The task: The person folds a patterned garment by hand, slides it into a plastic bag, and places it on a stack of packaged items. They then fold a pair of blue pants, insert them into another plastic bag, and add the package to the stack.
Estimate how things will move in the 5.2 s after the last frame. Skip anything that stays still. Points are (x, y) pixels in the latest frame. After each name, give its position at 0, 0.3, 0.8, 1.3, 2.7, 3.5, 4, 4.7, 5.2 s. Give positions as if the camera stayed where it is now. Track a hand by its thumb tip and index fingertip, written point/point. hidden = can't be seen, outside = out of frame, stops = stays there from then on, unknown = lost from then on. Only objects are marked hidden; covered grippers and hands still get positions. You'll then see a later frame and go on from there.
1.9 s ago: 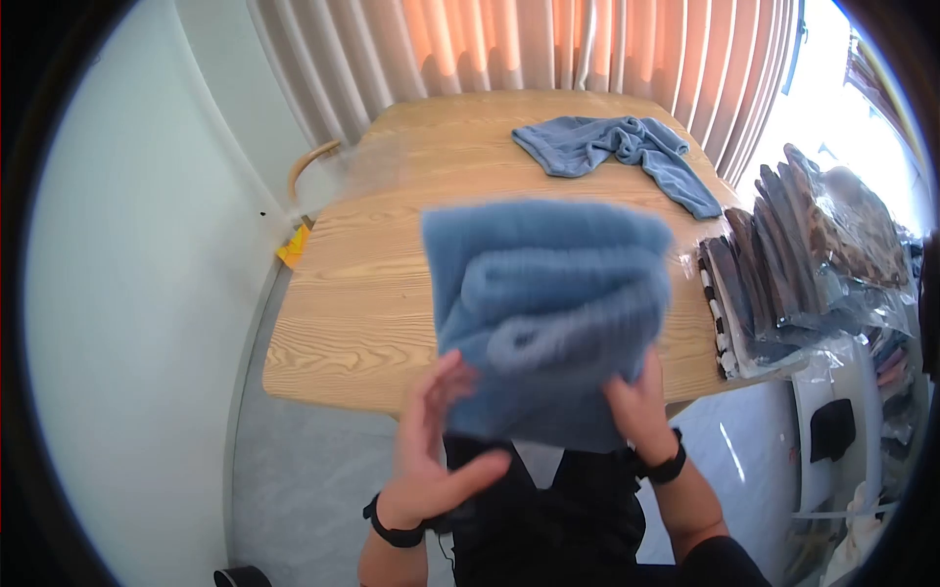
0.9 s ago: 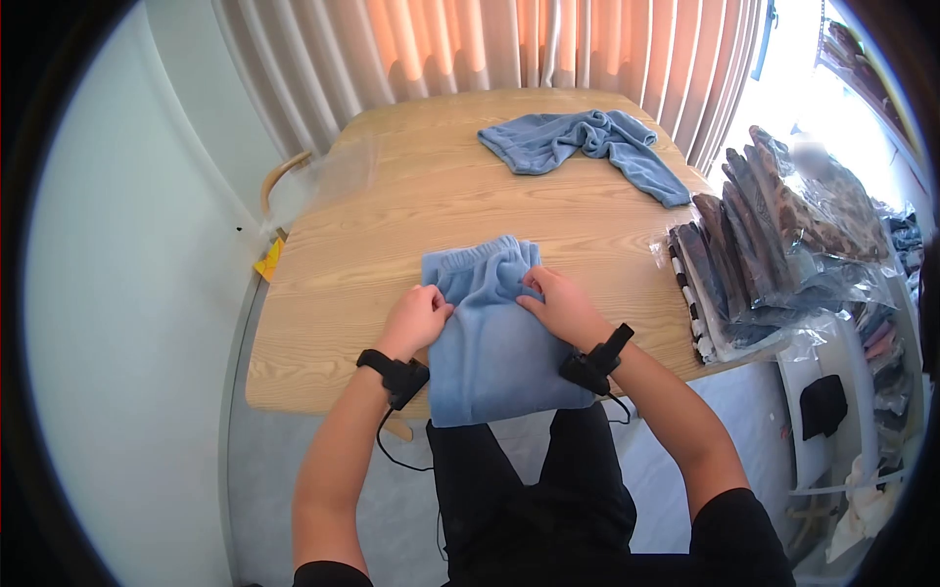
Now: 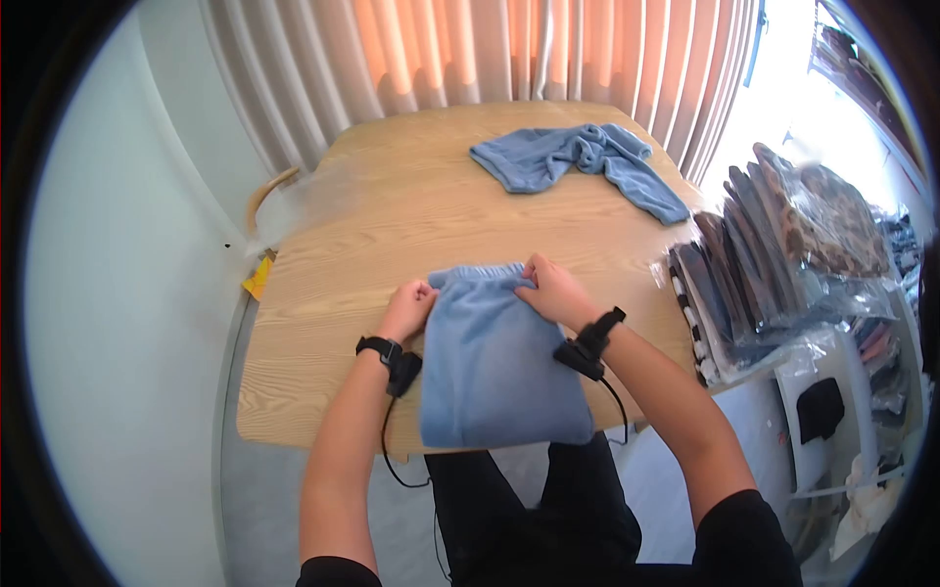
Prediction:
blue fleece pants: (499, 360) (507, 385) (507, 385) (507, 385) (507, 385) (488, 348) (539, 382) (534, 383) (528, 414)
clear plastic bag: (311, 198) (311, 198) (311, 198) (311, 198) (386, 184) (306, 349) (345, 354) (376, 352) (376, 352)
left hand: (439, 293)/(433, 297) (402, 267)/(409, 263) (311, 233)/(317, 231) (384, 216)/(368, 205) (370, 203)/(368, 196) (324, 417)/(315, 402) (383, 441)/(371, 397) (417, 464)/(417, 434) (528, 477)/(511, 453)
right hand: (522, 294)/(529, 274) (371, 264)/(377, 251) (401, 249)/(403, 246) (398, 250)/(401, 248) (408, 240)/(407, 240) (487, 286)/(482, 245) (602, 347)/(606, 304) (624, 396)/(613, 378) (617, 466)/(628, 430)

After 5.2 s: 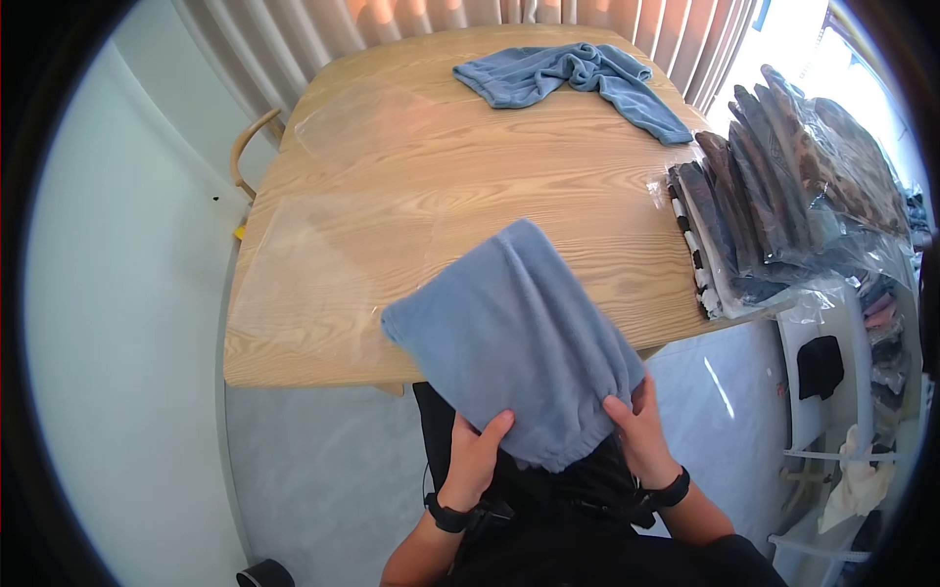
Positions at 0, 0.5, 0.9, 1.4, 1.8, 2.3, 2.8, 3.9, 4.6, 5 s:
blue fleece pants: (517, 340) (550, 397) (568, 371) (577, 410) (575, 409) (562, 416) (546, 417) (509, 370) (519, 299) (463, 232)
clear plastic bag: (335, 276) (335, 276) (335, 276) (330, 274) (322, 284) (335, 290) (340, 285) (453, 245) (486, 217) (468, 227)
left hand: (507, 411)/(492, 382) (526, 451)/(507, 405) (562, 470)/(548, 416) (407, 341)/(397, 308) (339, 380)/(350, 350) (357, 381)/(360, 351) (349, 374)/(353, 355) (498, 467)/(542, 438) (443, 360)/(482, 313) (465, 345)/(487, 313)
right hand: (605, 402)/(620, 362) (591, 419)/(589, 385) (557, 486)/(575, 391) (575, 459)/(579, 396) (575, 453)/(580, 394) (562, 465)/(569, 397) (555, 479)/(559, 405) (538, 431)/(550, 368) (531, 343)/(537, 278) (467, 213)/(516, 167)

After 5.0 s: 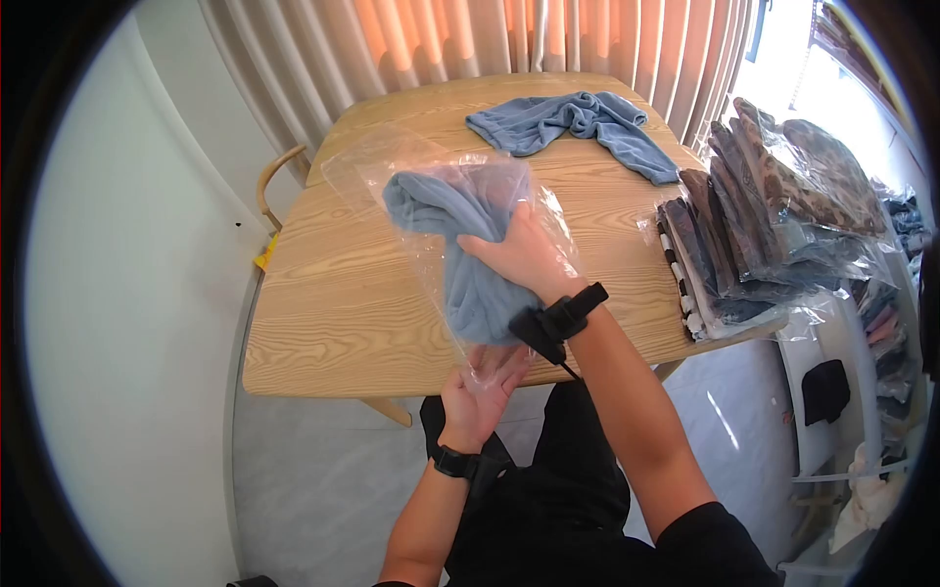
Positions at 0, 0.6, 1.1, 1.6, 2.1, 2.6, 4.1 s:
blue fleece pants: (467, 257) (472, 252) (469, 247) (537, 347) (586, 341) (843, 150) (811, 162)
clear plastic bag: (473, 257) (473, 262) (478, 267) (546, 351) (591, 345) (845, 157) (813, 168)
left hand: (468, 361)/(490, 335) (466, 351)/(494, 342) (485, 361)/(502, 349) (479, 374)/(473, 337) (499, 450)/(497, 428) (544, 347)/(546, 329) (545, 337)/(548, 333)
right hand: (472, 245)/(514, 209) (490, 318)/(510, 300) (552, 436)/(539, 437) (607, 441)/(595, 393) (592, 392)/(620, 349) (892, 173)/(881, 161) (643, 358)/(652, 326)

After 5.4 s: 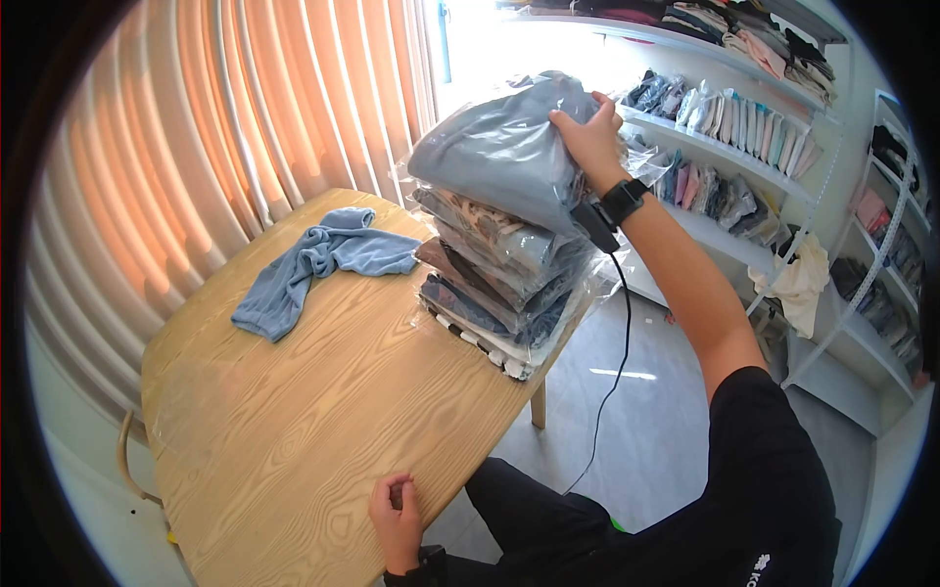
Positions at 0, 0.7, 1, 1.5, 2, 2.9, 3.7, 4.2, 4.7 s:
blue fleece pants: (317, 254) (317, 254) (317, 254) (317, 254) (307, 263) (296, 327) (301, 523) (289, 560) (278, 558)
left hand: (409, 485)/(407, 481) (408, 484)/(406, 480) (405, 483)/(403, 479) (297, 585)/(277, 573) (282, 585)/(260, 574) (282, 586)/(261, 579) outside outside outside
right hand: (552, 115)/(600, 97) (576, 137)/(605, 114) (459, 445)/(431, 418) (309, 373)/(306, 355) (284, 361)/(275, 347) (302, 439)/(278, 427) outside (292, 485)/(279, 452) (272, 441)/(268, 436)

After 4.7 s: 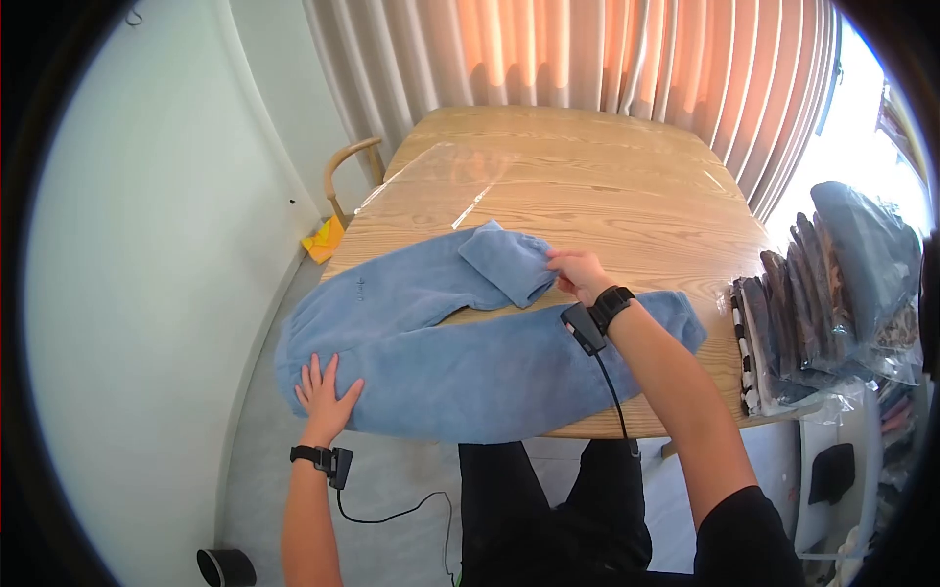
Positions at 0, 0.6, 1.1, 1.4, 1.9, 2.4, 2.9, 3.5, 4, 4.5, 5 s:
blue fleece pants: (433, 340) (465, 331) (461, 346) (431, 389) (449, 320) (465, 332) (514, 361) (521, 349) (519, 359) (517, 347) (530, 353)
left hand: (362, 388)/(334, 358) (320, 396)/(288, 388) (276, 443)/(288, 427) (221, 461)/(233, 443) (326, 402)/(301, 386) (329, 385)/(317, 370) (363, 369)/(356, 341) (318, 368)/(307, 359) (319, 414)/(320, 405) (298, 372)/(296, 376) (330, 414)/(356, 394)
right hand: (548, 263)/(545, 257) (673, 357)/(667, 319) (706, 385)/(705, 364) (740, 354)/(741, 341) (588, 251)/(605, 237) (641, 258)/(639, 261) (715, 282)/(725, 272) (683, 256)/(688, 247) (674, 271)/(687, 270) stops

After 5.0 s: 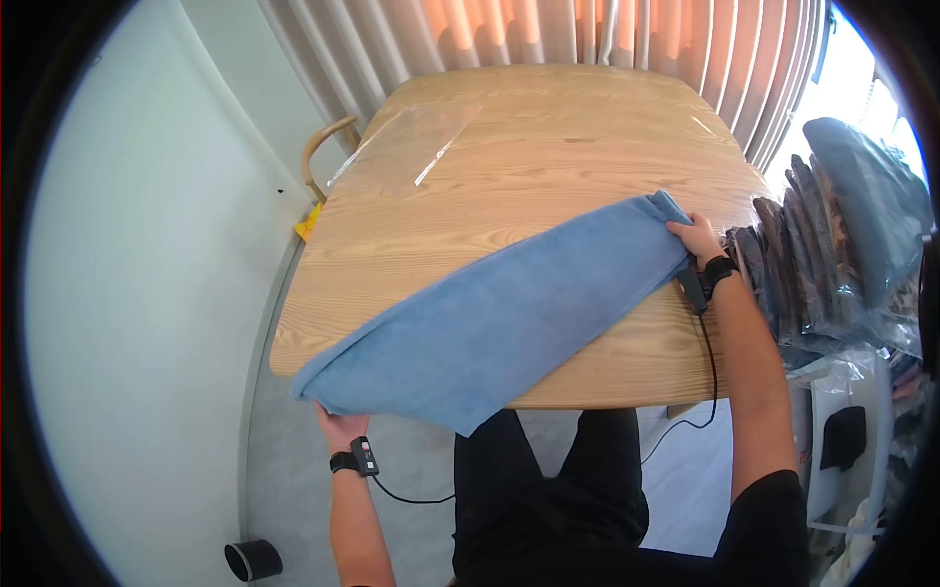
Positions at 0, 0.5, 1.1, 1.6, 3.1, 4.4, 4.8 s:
blue fleece pants: (496, 320) (494, 328) (479, 336) (487, 284) (529, 272) (479, 254) (496, 257)
left hand: (311, 396)/(337, 374) (300, 413)/(319, 392) (243, 391)/(251, 379) (294, 341)/(276, 328) (271, 329)/(265, 320) (274, 329)/(276, 326) (275, 328)/(278, 325)
right hand: (666, 224)/(675, 220) (665, 224)/(675, 220) (667, 226)/(674, 220) (674, 211)/(678, 216) (685, 145)/(688, 134) (489, 280)/(494, 227) (522, 335)/(510, 266)

